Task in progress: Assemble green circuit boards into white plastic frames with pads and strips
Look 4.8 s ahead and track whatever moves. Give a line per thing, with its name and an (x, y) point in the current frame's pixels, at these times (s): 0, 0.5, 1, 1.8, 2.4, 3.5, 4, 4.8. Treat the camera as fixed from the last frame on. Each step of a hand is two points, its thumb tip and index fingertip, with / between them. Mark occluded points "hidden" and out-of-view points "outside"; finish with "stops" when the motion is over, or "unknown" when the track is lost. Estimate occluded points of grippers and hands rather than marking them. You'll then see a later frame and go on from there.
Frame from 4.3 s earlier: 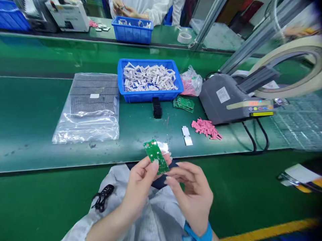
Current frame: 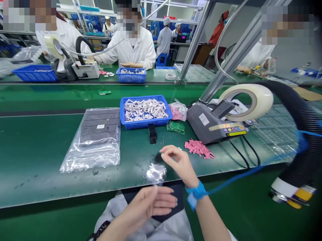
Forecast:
dark glass display panel: (159, 158) (157, 208) (158, 209) (155, 194) (143, 185) (157, 202) (157, 205) (159, 209)
left hand: (160, 186)/(174, 194) (156, 216)/(166, 198) (160, 220)/(165, 193) (154, 197)/(155, 186) (144, 183)/(147, 178) (157, 210)/(164, 192) (159, 218)/(164, 193) (163, 223)/(166, 194)
right hand: (162, 154)/(164, 159) (168, 197)/(168, 199) (167, 196)/(164, 202) (168, 196)/(166, 202) (160, 183)/(154, 174) (165, 193)/(163, 197) (165, 194)/(164, 199) (166, 197)/(166, 202)

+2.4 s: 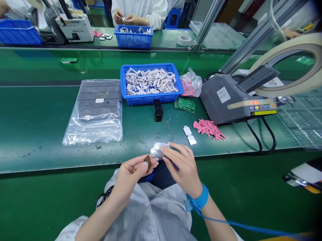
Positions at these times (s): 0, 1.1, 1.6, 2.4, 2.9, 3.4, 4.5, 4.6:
dark glass display panel: (147, 163) (163, 181) (164, 184) (166, 189) (140, 159) (148, 162) (173, 134) (174, 134)
clear protective film: hidden hidden hidden (167, 187) (172, 167) (157, 150) hidden hidden
left hand: (149, 161)/(152, 156) (164, 189)/(172, 171) (165, 197)/(172, 174) (170, 202)/(175, 174) (144, 164)/(148, 155) (152, 167)/(151, 153) (158, 88)/(157, 87) (160, 89)/(158, 88)
right hand: (165, 160)/(159, 152) (172, 172)/(171, 177) (173, 173)/(172, 179) (175, 178)/(174, 182) (178, 165)/(177, 170) (164, 155)/(158, 152) (177, 136)/(176, 131) (178, 136)/(176, 131)

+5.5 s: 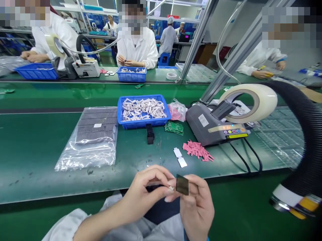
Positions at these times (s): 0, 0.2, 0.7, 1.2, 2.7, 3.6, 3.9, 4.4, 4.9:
dark glass display panel: (182, 185) (180, 195) (159, 203) (153, 203) (146, 194) (144, 215) (145, 221) (145, 220) (146, 218)
white plastic frame: (170, 189) (163, 197) (156, 203) (153, 203) (146, 194) (144, 215) (145, 221) (145, 220) (146, 218)
white backlight pad: (178, 153) (178, 153) (178, 153) (178, 153) (162, 165) (156, 195) (157, 198) stops
left hand: (171, 190)/(168, 190) (168, 208)/(165, 187) (157, 213)/(150, 181) (150, 211)/(142, 179) (141, 196)/(151, 184) (136, 216)/(152, 206) (135, 220)/(154, 213) (136, 216)/(155, 212) (138, 213)/(154, 211)
right hand: (188, 193)/(185, 178) (190, 208)/(182, 187) (169, 213)/(167, 196) (164, 210)/(159, 191) (162, 160)/(162, 159) (148, 208)/(146, 186) (149, 210)/(147, 193) (149, 215)/(148, 193) (150, 212)/(146, 193)

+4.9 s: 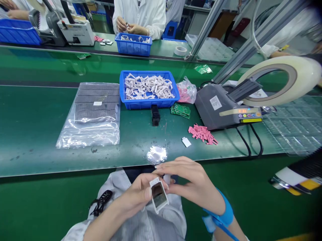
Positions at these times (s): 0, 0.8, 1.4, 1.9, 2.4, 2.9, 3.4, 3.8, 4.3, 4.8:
dark glass display panel: (158, 195) (134, 175) (170, 202) (228, 206) (258, 212) (224, 189) (226, 200) (252, 201) (210, 192) (205, 187)
white plastic frame: (158, 195) (134, 175) (170, 202) (228, 206) (258, 212) (224, 189) (226, 200) (252, 201) (210, 192) (205, 187)
white backlight pad: (167, 179) (145, 165) (193, 187) (254, 196) (266, 208) (252, 197) (258, 197) (264, 201) (255, 195) (262, 201)
left hand: (151, 191)/(165, 188) (126, 165)/(139, 166) (164, 195)/(177, 201) (222, 194)/(230, 204) (253, 199)/(263, 211) (224, 181)/(234, 192) (224, 189)/(233, 201) (244, 188)/(258, 202) (210, 183)/(216, 191) (202, 182)/(205, 176)
right hand: (161, 189)/(157, 172) (162, 157)/(159, 158) (193, 185)/(177, 185) (252, 196)/(239, 185) (258, 205)/(248, 196) (251, 198)/(238, 188) (258, 199)/(244, 189) (258, 202)/(251, 196) (255, 197)/(242, 187) (262, 211)/(234, 187)

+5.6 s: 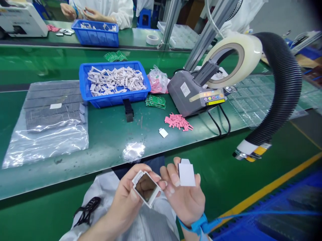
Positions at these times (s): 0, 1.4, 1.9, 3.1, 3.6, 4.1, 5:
white plastic frame: (146, 188) (146, 190) (147, 192) (145, 183) (143, 182) (145, 182) (146, 180)
white backlight pad: (187, 173) (179, 169) (179, 168) (166, 186) hidden hidden (146, 179)
left hand: (137, 190)/(148, 170) (135, 189)/(150, 173) (135, 193)/(149, 174) (138, 190)/(146, 168) (137, 187)/(144, 166) (140, 195)/(144, 171) (143, 185)/(149, 167)
right hand: (198, 174)/(177, 166) (190, 169)/(172, 166) (189, 167)/(172, 175) (167, 204)/(170, 182) unknown

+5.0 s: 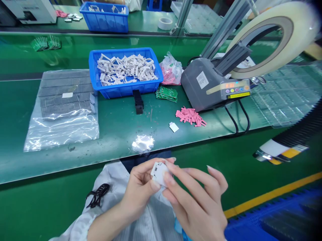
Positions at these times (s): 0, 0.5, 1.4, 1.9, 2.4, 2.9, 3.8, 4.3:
white plastic frame: (160, 175) (154, 168) (159, 173) (159, 173) (160, 171) (159, 175) (161, 176) (160, 179)
white backlight pad: (160, 174) (155, 168) (160, 173) (160, 173) (160, 171) (160, 175) (161, 176) (161, 179)
pink rubber strip: hidden hidden (201, 126) (203, 125) (180, 165) (172, 180) (170, 185) (170, 188)
left hand: (158, 181)/(163, 161) (150, 166)/(155, 154) (155, 173)/(160, 159) (156, 173)/(161, 160) (155, 166)/(162, 157) (154, 169)/(163, 161) (156, 171)/(166, 164) (155, 172)/(167, 166)
right hand: (168, 189)/(162, 180) (192, 125)/(197, 125) (197, 125)/(201, 125) (201, 125)/(200, 127) (190, 157)/(183, 162) (183, 175)/(176, 177) (178, 182)/(178, 184) (181, 183)/(176, 186)

